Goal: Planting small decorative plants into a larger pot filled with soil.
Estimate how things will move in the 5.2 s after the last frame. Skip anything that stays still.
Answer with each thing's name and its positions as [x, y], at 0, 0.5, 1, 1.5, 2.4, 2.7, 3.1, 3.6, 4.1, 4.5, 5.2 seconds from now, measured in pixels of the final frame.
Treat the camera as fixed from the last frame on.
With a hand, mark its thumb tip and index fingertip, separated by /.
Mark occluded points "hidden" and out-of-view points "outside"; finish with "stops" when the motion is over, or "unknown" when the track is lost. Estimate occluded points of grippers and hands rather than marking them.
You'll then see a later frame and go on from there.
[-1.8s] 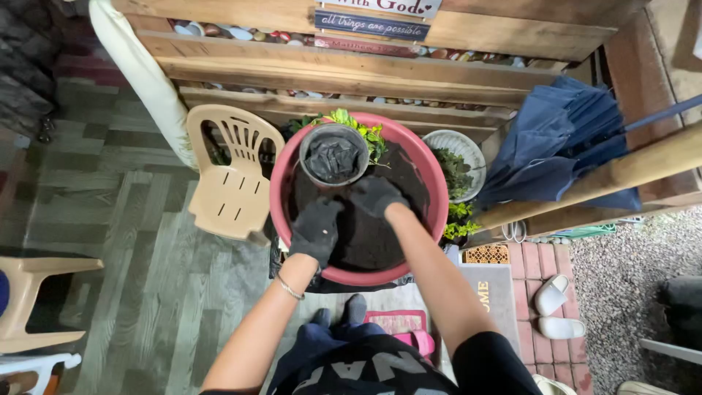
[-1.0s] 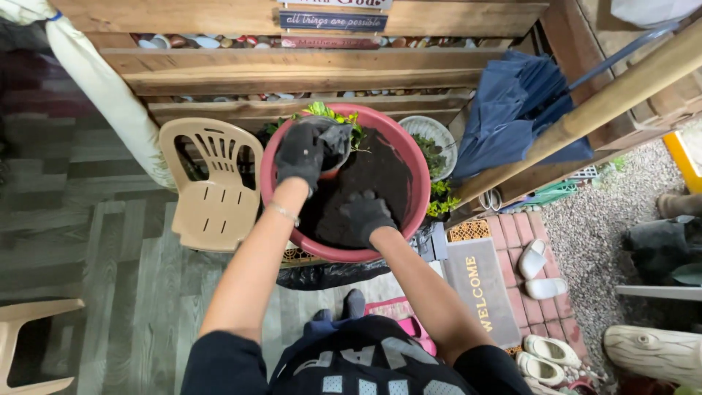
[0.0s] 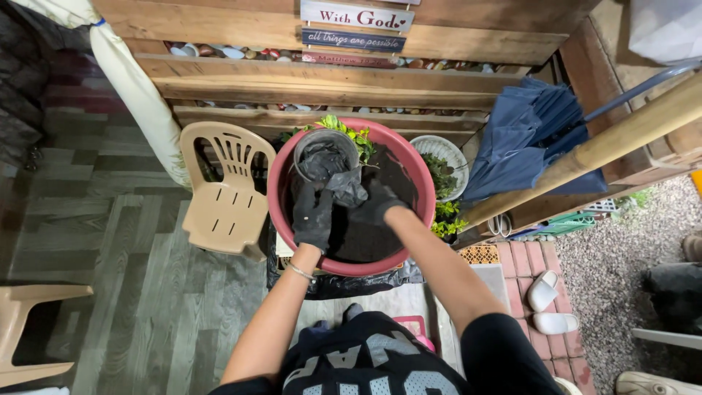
small black plastic nursery bag: [348, 189] [350, 194] [358, 211] [370, 211] [355, 212] [363, 209] [356, 209] [351, 218] [348, 211] [346, 219] [349, 218]
left hand: [328, 191]/[321, 187] [331, 195]/[329, 193] [343, 204]/[342, 201] [353, 199]/[357, 197] [342, 202]/[350, 201] [349, 213]/[353, 205] [332, 202]/[336, 200] [335, 208]/[341, 198] [326, 210]/[337, 199] [327, 211]/[336, 202] [353, 226]/[353, 196]
right hand: [353, 217]/[373, 186] [376, 207]/[378, 191] [377, 216]/[374, 211] [386, 207]/[385, 202] [374, 208]/[366, 203] [385, 198]/[374, 194] [373, 215]/[373, 204] [368, 215]/[364, 208] [372, 200]/[369, 194] [366, 227]/[363, 217] [356, 212]/[351, 197]

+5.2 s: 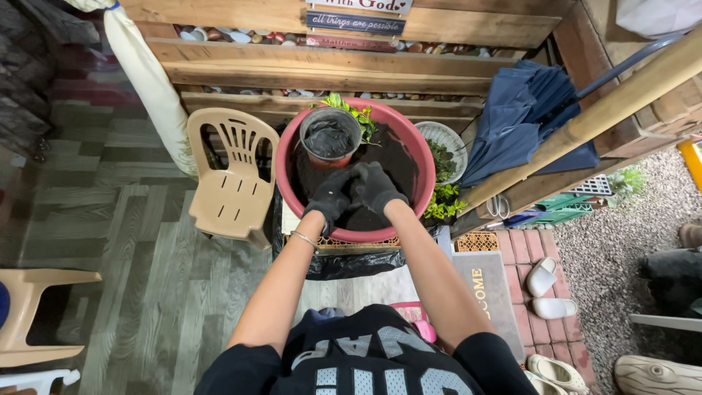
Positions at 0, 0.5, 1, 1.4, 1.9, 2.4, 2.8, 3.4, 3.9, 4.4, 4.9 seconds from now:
left hand: [357, 199]/[357, 170] [346, 190]/[350, 177] [342, 196]/[353, 177] [350, 199]/[360, 173] [344, 190]/[351, 175] [343, 189]/[351, 182] [341, 190]/[343, 187] [339, 189]/[343, 179] [339, 184]/[343, 176] [347, 187]/[342, 173] [350, 188]/[348, 175]
right hand: [359, 186]/[355, 172] [364, 206]/[360, 186] [372, 194]/[371, 186] [351, 187]/[350, 177] [367, 191]/[360, 181] [353, 228]/[361, 204] [373, 211]/[373, 213] [364, 184]/[353, 179] [356, 180]/[351, 175] [347, 205]/[343, 194] [374, 187]/[375, 182]

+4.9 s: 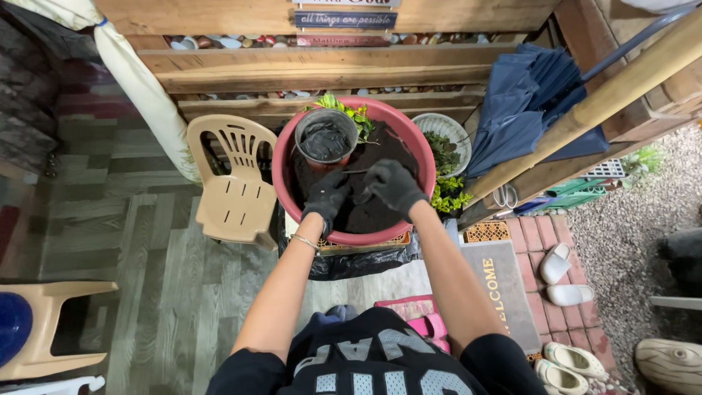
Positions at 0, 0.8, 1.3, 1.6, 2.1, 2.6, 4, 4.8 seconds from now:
left hand: [347, 187]/[344, 174] [343, 189]/[348, 167] [352, 194]/[352, 165] [352, 192]/[349, 169] [348, 194]/[350, 174] [347, 190]/[351, 176] [341, 184]/[335, 188] [346, 180]/[333, 180]
right hand: [369, 184]/[370, 179] [364, 205]/[358, 206] [356, 175]/[351, 165] [381, 175]/[373, 171] [376, 217]/[376, 217] [354, 207]/[353, 197] [377, 210]/[376, 210] [368, 188]/[376, 188]

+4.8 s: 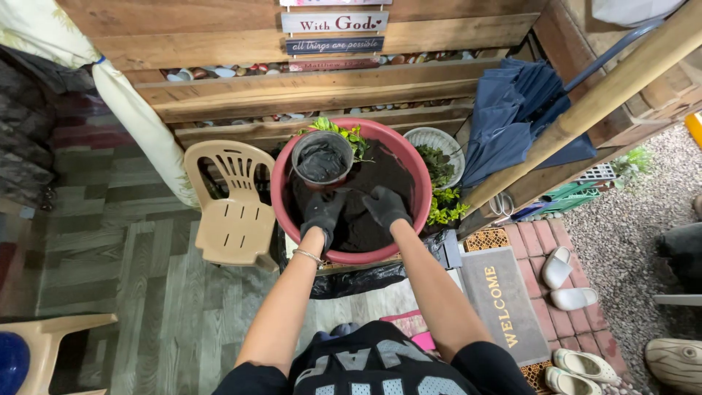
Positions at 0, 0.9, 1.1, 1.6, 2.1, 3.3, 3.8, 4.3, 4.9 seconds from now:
left hand: [342, 193]/[329, 193] [334, 190]/[324, 194] [328, 190]/[329, 194] [338, 194]/[335, 198] [343, 211]/[334, 207] [333, 202]/[327, 203] [333, 199]/[327, 204] [323, 194]/[321, 193] [334, 193]/[331, 197]
right hand: [364, 199]/[372, 198] [357, 240]/[357, 235] [359, 236]/[355, 230] [361, 193]/[360, 185] [357, 211]/[361, 199] [359, 229]/[354, 210] [341, 250]/[343, 246] [377, 226]/[373, 228] [367, 198]/[371, 190]

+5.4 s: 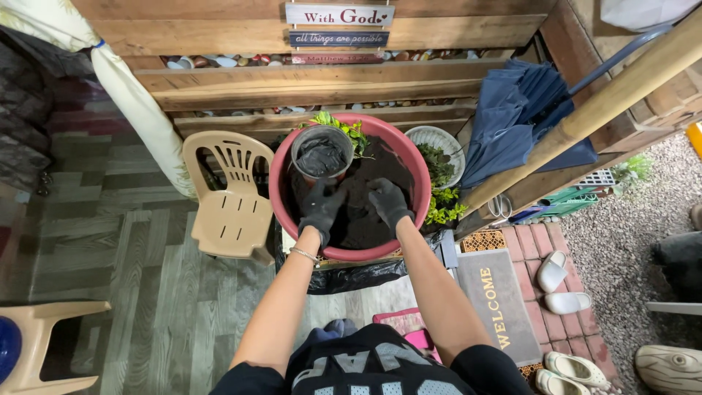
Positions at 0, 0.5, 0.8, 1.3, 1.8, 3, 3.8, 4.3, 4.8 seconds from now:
bunch of green leafy cuttings: [344, 128] [344, 128] [344, 128] [344, 128] [343, 128] [351, 158] [375, 159] [362, 160] [367, 156]
yellow-green leafy sprig: hidden hidden hidden hidden hidden [344, 168] [307, 169] [314, 168] [330, 168]
left hand: [342, 190]/[334, 182] [346, 196]/[337, 194] [336, 197]/[333, 192] [342, 195]/[332, 188] [340, 188]/[319, 169] [354, 199]/[349, 197] [321, 188]/[320, 183] [325, 188]/[324, 187] [336, 192]/[332, 195]
right hand: [370, 194]/[367, 186] [361, 199]/[369, 187] [361, 201]/[367, 187] [365, 166]/[367, 162] [361, 146]/[361, 144] [368, 183]/[364, 175] [373, 177]/[386, 171] [364, 171]/[372, 165] [361, 191]/[356, 189]

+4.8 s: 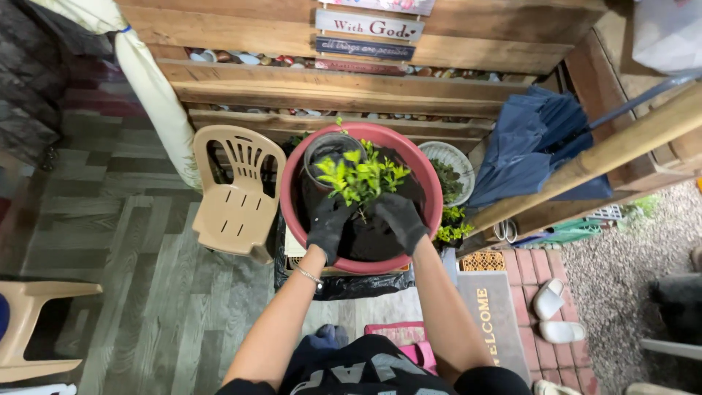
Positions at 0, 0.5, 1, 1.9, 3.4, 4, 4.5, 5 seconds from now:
yellow-green leafy sprig: [349, 181] [362, 188] [364, 206] [364, 197] [369, 209] [361, 200] [358, 197] [366, 208]
left hand: [353, 206]/[348, 208] [357, 201]/[355, 187] [348, 208]/[350, 196] [347, 209]/[346, 204] [357, 208]/[361, 203] [342, 219]/[349, 201] [349, 216]/[347, 201] [356, 227]/[359, 203]
right hand: [377, 207]/[372, 204] [370, 197]/[377, 187] [378, 206]/[376, 193] [363, 213]/[376, 190] [362, 213]/[364, 201] [377, 216]/[375, 205] stops

